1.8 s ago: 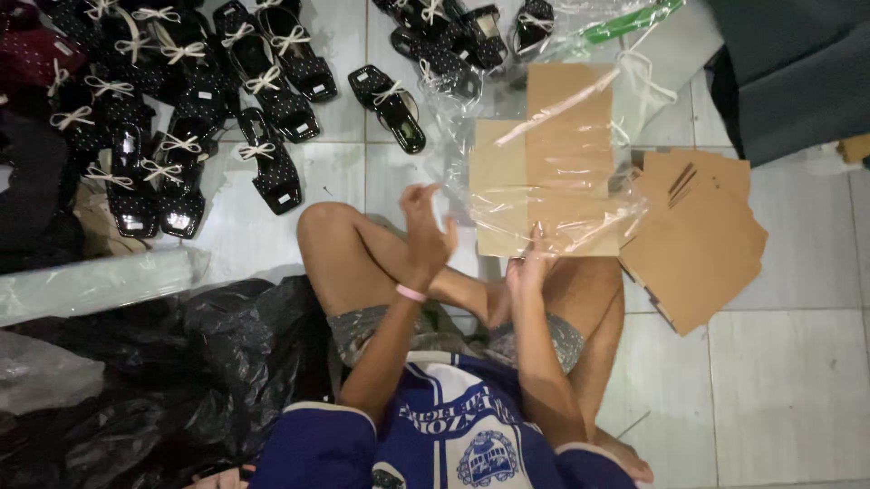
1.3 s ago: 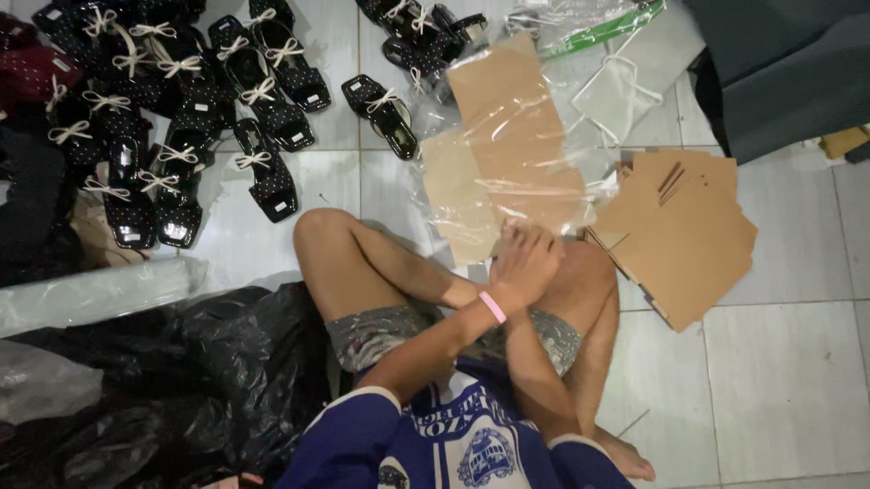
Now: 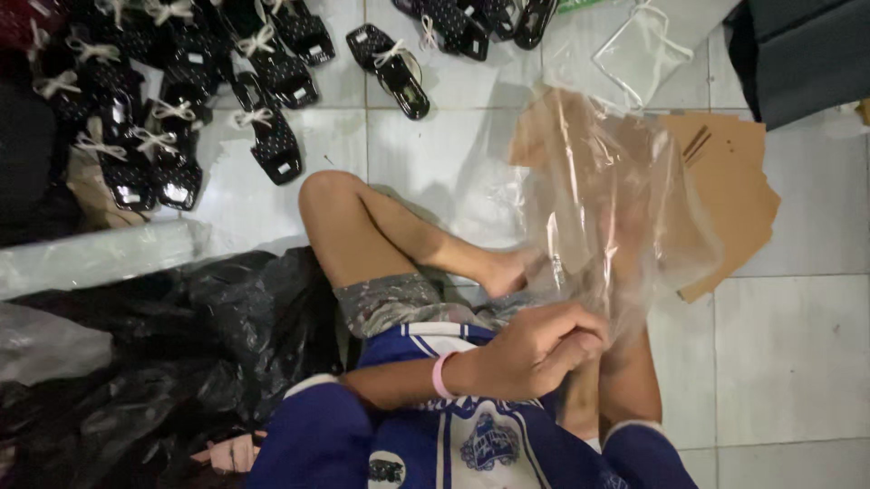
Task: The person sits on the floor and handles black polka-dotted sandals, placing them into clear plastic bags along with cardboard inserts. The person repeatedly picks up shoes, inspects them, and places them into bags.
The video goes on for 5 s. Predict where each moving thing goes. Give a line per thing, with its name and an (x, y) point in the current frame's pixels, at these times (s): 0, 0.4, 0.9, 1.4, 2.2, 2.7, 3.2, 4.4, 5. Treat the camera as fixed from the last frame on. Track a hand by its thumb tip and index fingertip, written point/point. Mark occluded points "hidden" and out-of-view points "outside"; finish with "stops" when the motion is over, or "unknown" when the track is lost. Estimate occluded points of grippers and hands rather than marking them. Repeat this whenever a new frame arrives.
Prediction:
brown cardboard insert: (578, 156) (582, 152) (554, 136) (589, 142) (568, 139) (583, 125) (570, 131) stops
clear plastic bag: (605, 217) (589, 154) (567, 152) (562, 152) (559, 158) (571, 140) (561, 141) (563, 130) (556, 124)
black polka-dot sandal: (446, 27) (446, 27) (446, 27) (446, 27) (446, 27) (446, 27) (446, 27) (426, 8) (429, 57)
left hand: (592, 346)/(603, 342) (497, 138)/(511, 140) (510, 213)/(512, 180) (587, 112)/(602, 102) (508, 196)/(508, 181) (512, 195)/(532, 165) (476, 197)/(487, 181) (471, 193)/(471, 181) (471, 196)/(465, 185)
right hand: (592, 205)/(624, 176) (594, 150)/(608, 114) (567, 155)/(589, 114) (592, 154)/(580, 111) (595, 149)/(594, 107) (593, 152)/(613, 97) (483, 140)/(471, 123) (463, 66)/(460, 44) (430, 96)/(449, 84)

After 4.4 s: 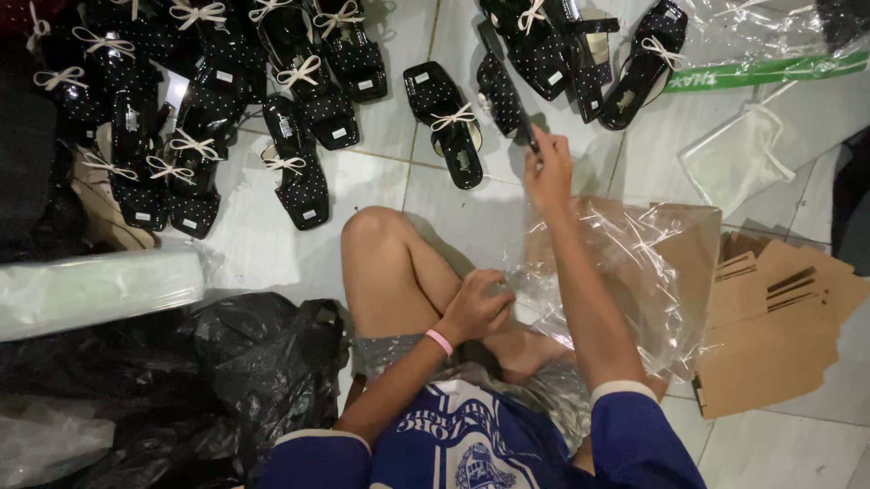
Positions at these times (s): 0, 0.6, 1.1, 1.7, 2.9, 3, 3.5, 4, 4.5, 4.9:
brown cardboard insert: (632, 265) (632, 265) (632, 265) (632, 265) (590, 259) (560, 262) (493, 248) (570, 223) (626, 205) (626, 205)
clear plastic bag: (625, 278) (633, 264) (639, 259) (640, 263) (573, 277) (544, 277) (444, 325) (688, 193) stops
black polka-dot sandal: (506, 88) (498, 129) (494, 99) (446, 123) (431, 228) (406, 263) (379, 372) (488, 323) (555, 326) (574, 336)
black polka-dot sandal: (443, 124) (443, 124) (443, 124) (443, 124) (454, 203) (426, 236) (402, 358) (506, 301) (600, 307) (624, 335)
left hand: (506, 306)/(509, 295) (505, 313)/(501, 302) (502, 312)/(494, 305) (498, 311)/(491, 305) (444, 371)/(438, 360) (422, 382)/(416, 371) (285, 454)/(295, 385) (435, 303)/(483, 260) (492, 280)/(554, 251) (507, 313)/(624, 270)
right hand: (531, 150)/(534, 124) (485, 165)/(509, 153) (462, 157)/(499, 126) (434, 192)/(460, 144) (445, 256)/(479, 207) (417, 296)/(453, 236) (420, 449)/(454, 378) (529, 436)/(600, 379) (606, 417)/(669, 409) (627, 425)/(684, 431)

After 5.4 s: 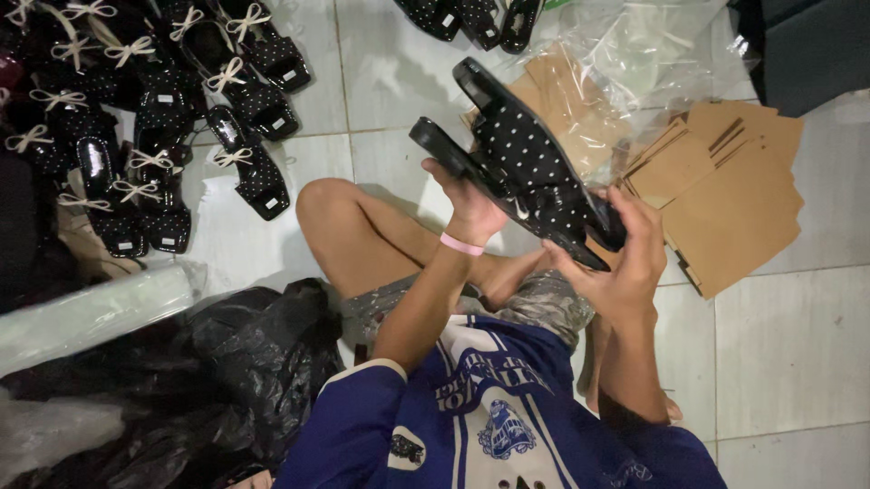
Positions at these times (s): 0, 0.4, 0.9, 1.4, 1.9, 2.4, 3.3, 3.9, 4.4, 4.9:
black polka-dot sandal: (510, 197) (524, 159) (517, 157) (524, 148) (442, 197) (411, 189) (390, 200) stops
black polka-dot sandal: (533, 149) (470, 151) (463, 163) (472, 158) (458, 172) (447, 167) stops
black polka-dot sandal: (252, 90) (252, 90) (252, 90) (252, 90) (252, 90) (252, 90) (277, 110) (430, 238) (435, 218) (509, 125)
black polka-dot sandal: (204, 34) (204, 34) (204, 34) (204, 34) (204, 34) (204, 34) (210, 42) (304, 171) (302, 171) (366, 175)
left hand: (425, 164)/(499, 126) (434, 129)/(419, 73) (394, 130)/(431, 56) (423, 116)/(448, 68) (310, 212)/(299, 210) (314, 226)/(307, 233) (315, 225)/(306, 232) (307, 188)/(315, 186) (315, 178)/(303, 152) (358, 187)/(379, 158)
right hand: (555, 241)/(614, 199) (567, 209)/(526, 200) (552, 210)/(499, 202) (547, 207)/(493, 199) (466, 213)/(469, 196) (423, 191)/(430, 160) (272, 91)/(279, 98) (433, 223)/(429, 212) (486, 266)/(485, 233) (530, 220)/(517, 195)

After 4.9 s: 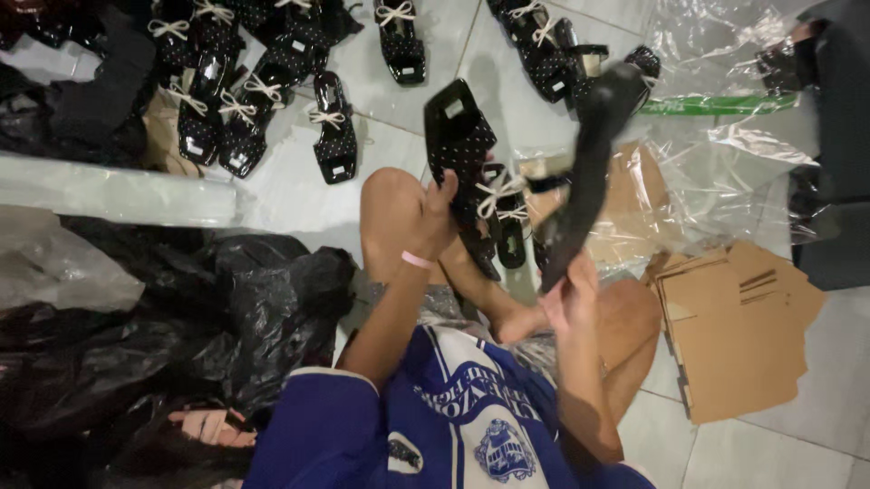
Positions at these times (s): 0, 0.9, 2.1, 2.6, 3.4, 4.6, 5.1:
black polka-dot sandal: (587, 179) (505, 207) (537, 231) (553, 228) (574, 223) (568, 234) (546, 229)
black polka-dot sandal: (462, 166) (462, 156) (499, 232) (517, 222) (541, 209) (567, 176) (563, 186)
left hand: (449, 173)/(472, 160) (472, 192)/(484, 172) (451, 175)/(518, 150) (494, 151)/(530, 148) (525, 134)/(560, 126) (521, 183)/(535, 138) (462, 173)/(522, 127)
right hand: (576, 266)/(570, 241) (532, 260)/(533, 231) (554, 273)/(541, 256) (561, 263)/(527, 254) (582, 254)/(534, 246) (579, 277)/(616, 230) (577, 280)/(649, 229)

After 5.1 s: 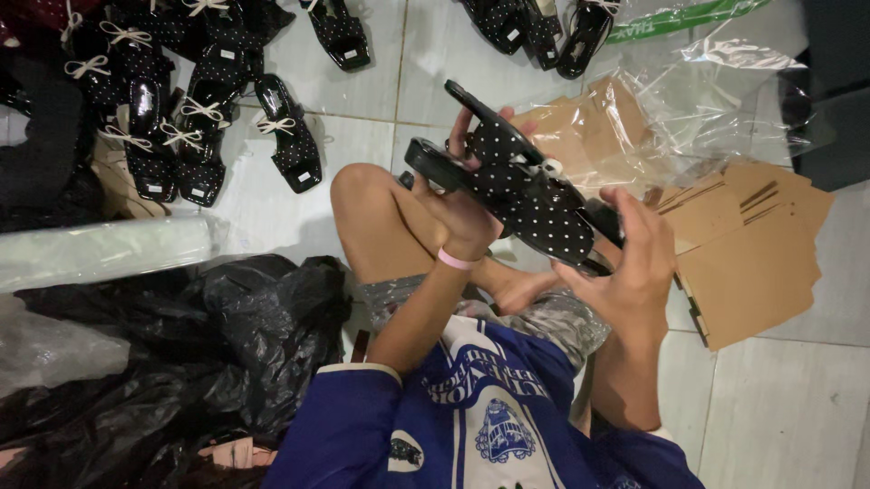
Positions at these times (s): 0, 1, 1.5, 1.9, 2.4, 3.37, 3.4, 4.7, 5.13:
black polka-dot sandal: (408, 182) (408, 182) (408, 182) (440, 165) (480, 177) (490, 207) stops
black polka-dot sandal: (514, 211) (504, 131) (416, 123) (423, 112) (418, 101) (412, 94) stops
black polka-dot sandal: (523, 160) (465, 117) (390, 116) (394, 105) stops
black polka-dot sandal: (498, 24) (498, 24) (498, 24) (498, 24) (498, 24) (498, 24) (498, 24) (546, 145) (463, 155)
black polka-dot sandal: hidden hidden hidden hidden hidden outside outside (398, 126) (406, 129)
left hand: (414, 167)/(471, 99) (436, 90)/(434, 80) (413, 121)/(372, 119) (408, 114)/(378, 99) (431, 154)/(427, 111) (404, 159)/(398, 159) (409, 158)/(402, 159) (373, 156)/(399, 153) (395, 166)/(420, 153)
right hand: (559, 253)/(622, 192) (516, 178)/(535, 139) (432, 147)/(457, 119) (468, 230)/(471, 205) (518, 197)/(513, 192) (520, 57)/(517, 58) (517, 43)/(514, 46) (560, 239)/(587, 199) (506, 234)/(493, 200)

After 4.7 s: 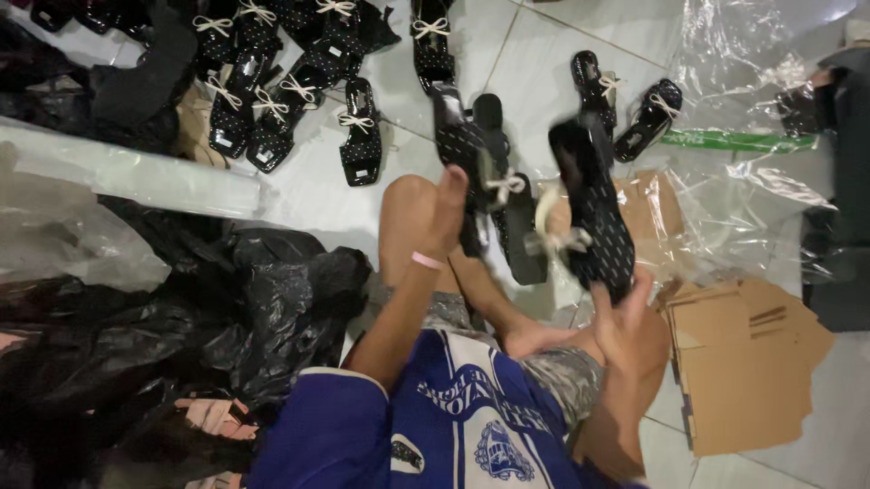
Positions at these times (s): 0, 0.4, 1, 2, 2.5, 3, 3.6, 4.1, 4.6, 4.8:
black polka-dot sandal: (593, 211) (524, 195) (502, 202) (551, 225) (552, 229) (577, 209) (602, 222) (617, 230) (501, 323) (455, 330)
black polka-dot sandal: (462, 156) (466, 162) (501, 159) (569, 184) (565, 195) (531, 170) (547, 213) (554, 223) (480, 278) (462, 300)
left hand: (452, 169)/(470, 176) (462, 186)/(485, 182) (489, 208)/(498, 186) (543, 211)/(582, 136) (536, 239)/(588, 131) (562, 199)/(552, 153) (550, 148)/(577, 118) (551, 143)/(598, 127) (479, 226)/(479, 202) (457, 266)/(446, 257)
right hand: (592, 294)/(625, 265) (553, 271)/(555, 235) (512, 281)/(538, 244) (615, 280)/(685, 262) (616, 282)/(682, 257) (610, 278)/(619, 235) (609, 285)/(571, 247) (617, 288)/(571, 252) (533, 347)/(539, 307) (505, 340)/(504, 309)

